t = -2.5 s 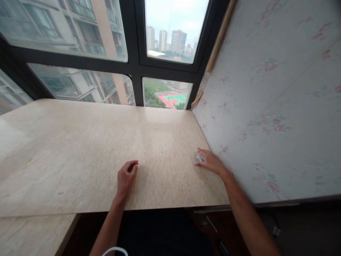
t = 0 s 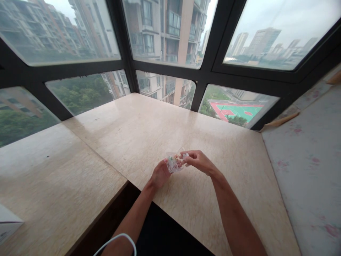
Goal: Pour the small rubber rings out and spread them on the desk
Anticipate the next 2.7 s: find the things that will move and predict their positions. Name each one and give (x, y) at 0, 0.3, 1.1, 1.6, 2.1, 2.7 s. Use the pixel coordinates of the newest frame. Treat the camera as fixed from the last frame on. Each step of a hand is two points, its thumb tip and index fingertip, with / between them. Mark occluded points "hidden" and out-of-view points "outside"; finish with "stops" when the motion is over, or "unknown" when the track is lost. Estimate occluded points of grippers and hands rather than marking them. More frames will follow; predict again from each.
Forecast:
clear plastic box: (174, 164) (168, 159) (141, 142) (156, 155) (205, 180) (243, 196)
clear plastic lid: (184, 156) (190, 150) (194, 153) (195, 153) (249, 192) (284, 200)
bunch of small colored rubber rings: (174, 164) (168, 159) (149, 147) stops
left hand: (167, 159)/(177, 158) (161, 155)/(171, 152) (146, 138)/(139, 135) (163, 156)/(154, 148) (208, 191)/(202, 171) (240, 205)/(237, 183)
right hand: (182, 160)/(179, 160) (189, 152)/(186, 146) (188, 157)/(191, 144) (190, 156)/(194, 144) (252, 190)/(246, 185) (293, 198)/(275, 195)

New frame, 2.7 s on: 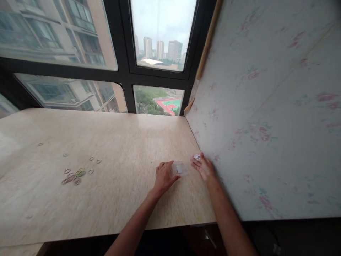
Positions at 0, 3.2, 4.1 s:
bunch of small colored rubber rings: (75, 176) (84, 175) (92, 165)
left hand: (180, 177)/(175, 162) (90, 176)/(84, 173) (99, 161)/(87, 165)
right hand: (201, 153)/(196, 157) (170, 198)/(172, 194) (170, 198)/(170, 194)

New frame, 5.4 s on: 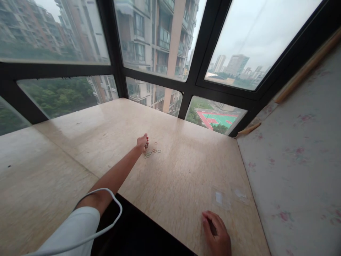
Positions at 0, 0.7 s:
left hand: (146, 134)/(147, 138) (159, 145)/(159, 140)

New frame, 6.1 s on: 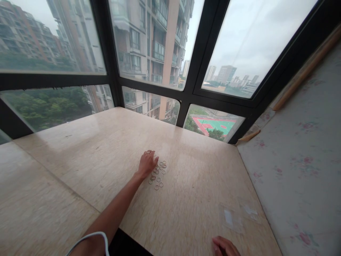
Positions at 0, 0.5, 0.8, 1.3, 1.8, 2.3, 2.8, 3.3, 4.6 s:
bunch of small colored rubber rings: (157, 174) (158, 176) (157, 179) (165, 174) (157, 176) (170, 175) (162, 173) (161, 175) (163, 177)
left hand: (158, 159)/(157, 155) (170, 171)/(167, 170) (151, 169)/(150, 170) (163, 174)/(163, 173) (144, 174)/(142, 175) (170, 177)/(169, 177) (153, 169)/(151, 167) (153, 173)/(153, 170) (161, 188)/(161, 187)

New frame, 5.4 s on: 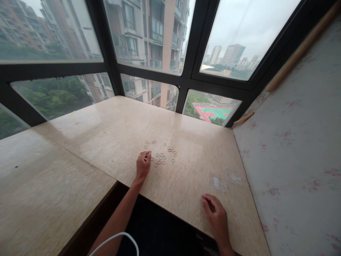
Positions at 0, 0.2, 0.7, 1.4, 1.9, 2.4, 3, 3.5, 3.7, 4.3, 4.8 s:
bunch of small colored rubber rings: (161, 154) (161, 154) (161, 154) (161, 154) (161, 154) (162, 154) (161, 154) (163, 150) (164, 148) (160, 149) (161, 148)
left hand: (149, 153)/(151, 153) (144, 152)/(146, 151) (142, 153)/(142, 151) (148, 157)/(151, 155) stops
right hand: (204, 200)/(202, 198) (204, 200)/(202, 197) (203, 199)/(202, 197) (199, 192)/(198, 190) (172, 154)/(170, 152) (173, 152)/(172, 153) (173, 151)/(170, 148) (169, 149)/(168, 151) (177, 151)/(176, 153) (160, 144)/(160, 144) (160, 139)/(161, 139)

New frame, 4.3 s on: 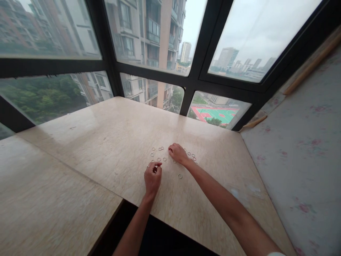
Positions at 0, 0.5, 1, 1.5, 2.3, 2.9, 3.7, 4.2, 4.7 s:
bunch of small colored rubber rings: (169, 156) (170, 155) (172, 156) (171, 157) (170, 158) (171, 160) (173, 160) (170, 163) (170, 164)
left hand: (159, 167)/(161, 165) (158, 168)/(162, 166) (159, 169)/(162, 167) (160, 168)/(163, 166) (160, 168)/(163, 167) (162, 173)/(166, 172) (169, 174)/(169, 170) (150, 164)/(150, 159) (164, 166)/(164, 164)
right hand: (169, 151)/(168, 151) (169, 145)/(169, 145) (168, 169)/(169, 169) (192, 151)/(191, 152) (196, 154)/(195, 155) (196, 183)/(191, 182) (201, 187)/(196, 187) stops

